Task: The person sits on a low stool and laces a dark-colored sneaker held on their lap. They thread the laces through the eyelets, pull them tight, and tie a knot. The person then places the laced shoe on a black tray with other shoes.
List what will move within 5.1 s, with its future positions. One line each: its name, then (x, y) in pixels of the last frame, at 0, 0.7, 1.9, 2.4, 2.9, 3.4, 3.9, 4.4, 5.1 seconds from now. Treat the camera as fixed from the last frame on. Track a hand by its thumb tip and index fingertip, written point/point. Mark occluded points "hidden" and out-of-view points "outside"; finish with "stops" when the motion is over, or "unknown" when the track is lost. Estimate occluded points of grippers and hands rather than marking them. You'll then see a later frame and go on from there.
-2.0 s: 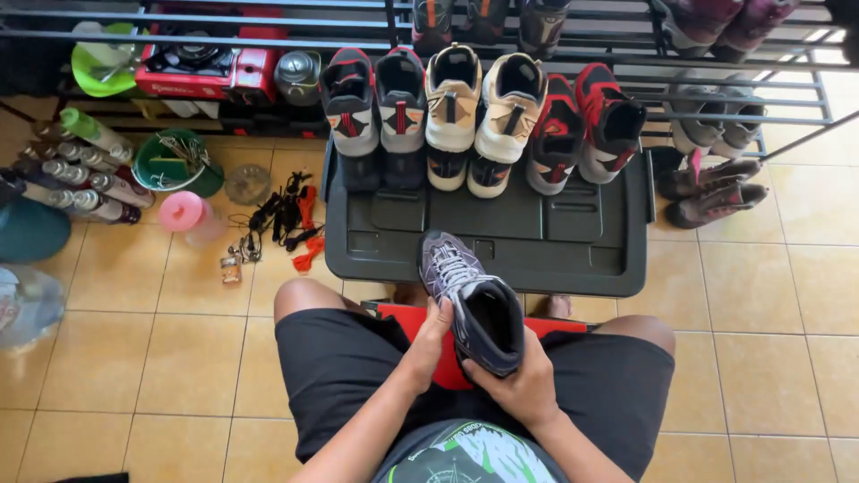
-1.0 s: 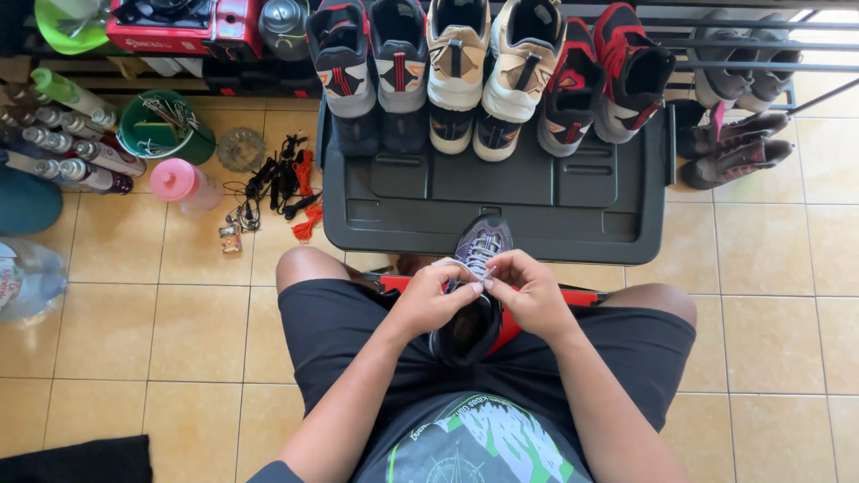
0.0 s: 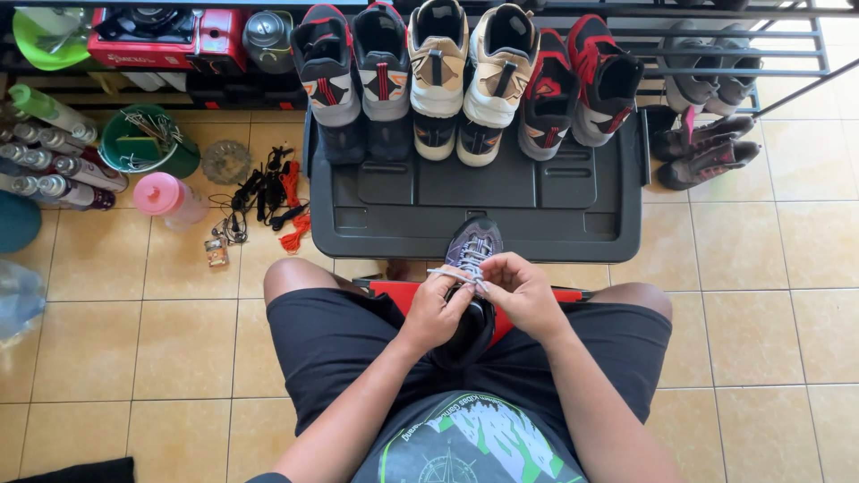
purple and black sneaker: (470, 288) (469, 288) (465, 290) (465, 290) (465, 290) (466, 291) (464, 290) (468, 288) (494, 291)
gray shoelace: (472, 268) (479, 270) (467, 269) (472, 266) (466, 270) (472, 266) (471, 262) (475, 265) (481, 286)
left hand: (470, 286)/(474, 286) (471, 284)/(472, 285) (426, 261)/(415, 244) (431, 275)/(446, 278) (423, 282)/(422, 282) (466, 283)/(465, 285) (412, 256)/(410, 245) (454, 312)/(450, 280) (462, 297)/(471, 308)
right hand: (477, 287)/(474, 266) (501, 273)/(496, 252) (495, 316)/(492, 328) (521, 284)/(532, 253) (473, 291)/(472, 292) (488, 291)/(486, 255) (534, 270)/(543, 251) (507, 279)/(504, 267) (488, 292)/(485, 289)

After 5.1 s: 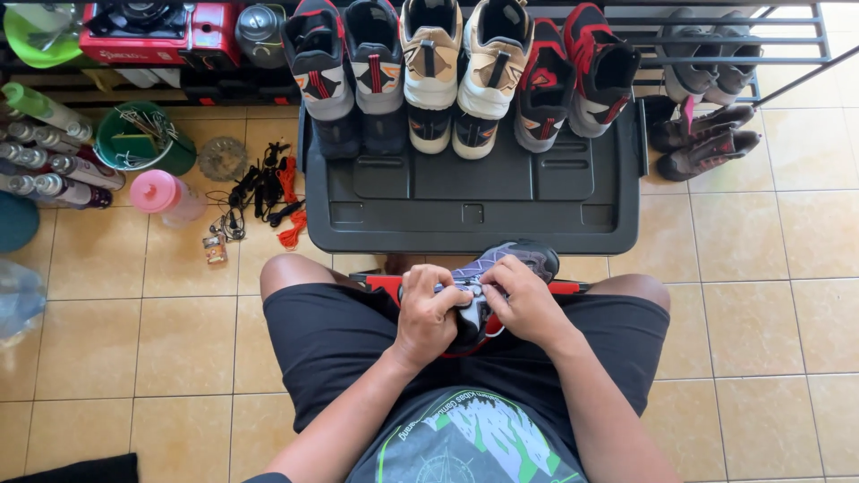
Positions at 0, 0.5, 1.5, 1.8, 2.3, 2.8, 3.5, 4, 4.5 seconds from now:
purple and black sneaker: (490, 284) (487, 282) (478, 277) (481, 274) (479, 268) (479, 267) (479, 268) (484, 275) (487, 287)
gray shoelace: (476, 279) (487, 278) (496, 275) (504, 253) (493, 256) (493, 256) (496, 261) (495, 268) (499, 274)
left hand: (457, 290)/(466, 301) (456, 285)/(460, 292) (438, 281)/(442, 285) (439, 277)/(444, 278) (438, 277)/(443, 273) (437, 277)/(444, 271) (440, 277)/(448, 271) (452, 283)/(461, 280) (471, 301)/(482, 296)
right hand: (484, 285)/(481, 282) (501, 291)/(499, 259) (565, 262)/(560, 277) (575, 245)/(585, 227) (476, 293)/(473, 294) (492, 283)/(487, 285) (550, 265)/(546, 258) (517, 274)/(507, 253) (505, 273)/(501, 248)

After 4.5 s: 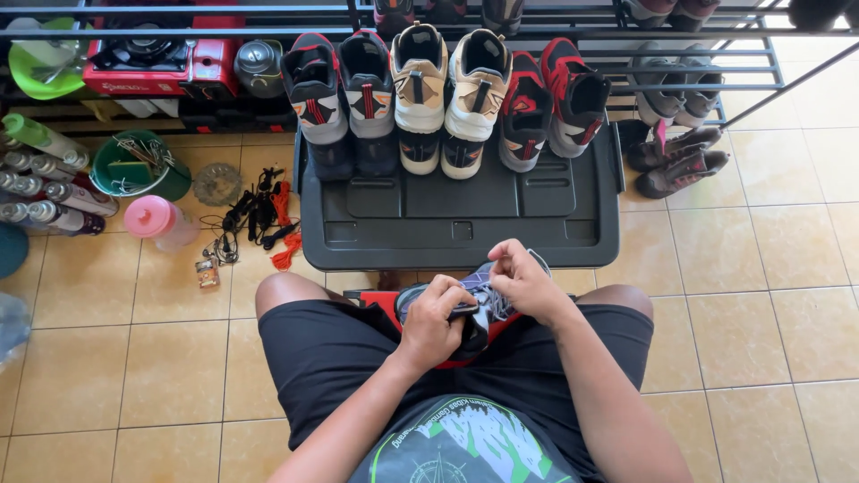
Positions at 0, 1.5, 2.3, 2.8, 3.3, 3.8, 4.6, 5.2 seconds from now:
purple and black sneaker: (476, 295) (471, 291) (461, 274) (461, 273) (467, 276) (464, 279) (460, 271) (471, 277)
gray shoelace: (489, 284) (479, 282) (467, 271) (479, 276) (474, 259) (479, 275) (483, 279) (483, 267)
left hand: (462, 309)/(472, 304) (446, 305)/(452, 288) (422, 290)/(425, 276) (426, 290)/(429, 277) (435, 297)/(440, 281) (425, 294)/(431, 281) (424, 290)/(429, 278) (439, 297)/(443, 283)
right hand: (494, 283)/(489, 259) (497, 287)/(493, 276) (481, 315)/(470, 315) (572, 266)/(569, 253) (478, 288)/(467, 270) (496, 316)/(503, 306) (569, 286)/(572, 275) (479, 292)/(478, 287)

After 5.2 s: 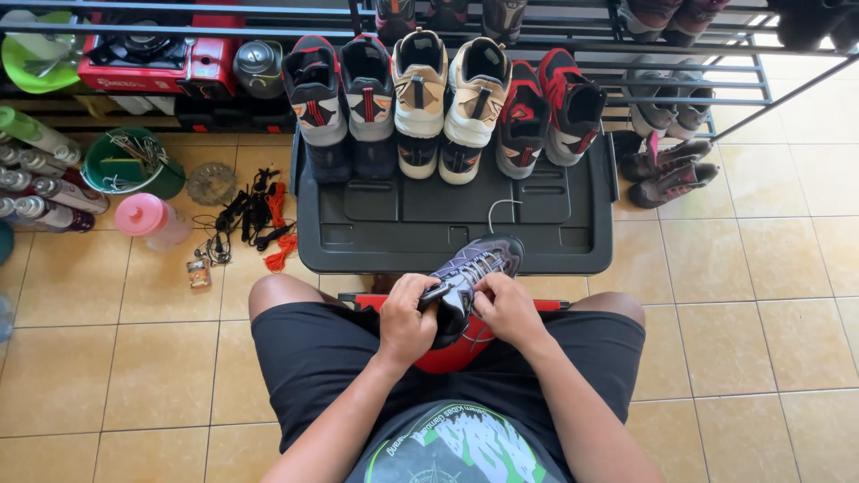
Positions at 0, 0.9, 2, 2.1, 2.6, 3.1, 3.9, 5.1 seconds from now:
gray shoelace: (479, 271) (484, 277) (484, 279) (485, 272) (486, 268) (498, 258) (482, 278) (478, 265)
left hand: (435, 300)/(440, 286) (441, 305)/(448, 290) (439, 301)/(444, 286) (439, 302)/(444, 287) (440, 304)/(443, 288) (443, 307)/(448, 292) (437, 303)/(442, 287) (416, 289)/(419, 277)
right hand: (475, 296)/(474, 291) (494, 256)/(492, 250) (479, 297)/(484, 299) (492, 282)/(494, 288) (477, 293)/(481, 281) (559, 186)/(556, 192) (500, 277)/(488, 258) (651, 252)/(662, 249)

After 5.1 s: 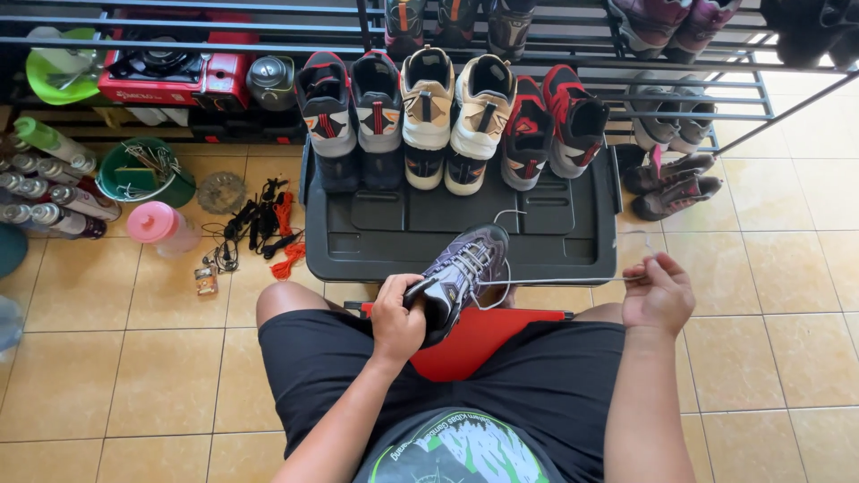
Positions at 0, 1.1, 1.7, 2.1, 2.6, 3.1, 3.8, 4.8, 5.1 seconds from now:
purple and black sneaker: (456, 278) (465, 282) stops
gray shoelace: (481, 272) (481, 270) (484, 276) (487, 287) (490, 279) (492, 274) (499, 271) (484, 289) (484, 285)
left hand: (420, 295)/(423, 283) (433, 302)/(436, 287) (437, 302)/(441, 289) (437, 302)/(441, 289) (436, 302)/(440, 288) (437, 302)/(440, 288) (439, 303)/(441, 289) (443, 306)/(446, 290) (433, 301)/(436, 287)
right hand: (652, 260)/(663, 257) (484, 281)/(489, 284) (484, 295)/(486, 293) (485, 279)/(492, 271) (514, 248)/(515, 244) (514, 249)/(513, 251) (559, 222)/(554, 232) (486, 279)/(491, 280) (502, 277)/(505, 276)

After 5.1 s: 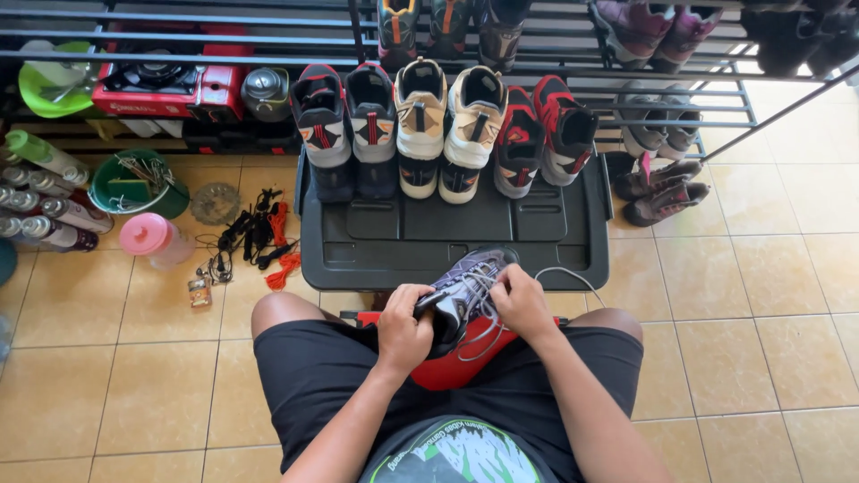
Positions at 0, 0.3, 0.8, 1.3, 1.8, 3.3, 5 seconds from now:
gray shoelace: (481, 293) (480, 297) (477, 297) (481, 294) (487, 299) (503, 282) hidden
right hand: (498, 285)/(501, 283) (481, 297)/(477, 281) (488, 285)/(486, 281) (503, 284)/(500, 288) (502, 282)/(504, 285) (656, 247)/(666, 244) unknown

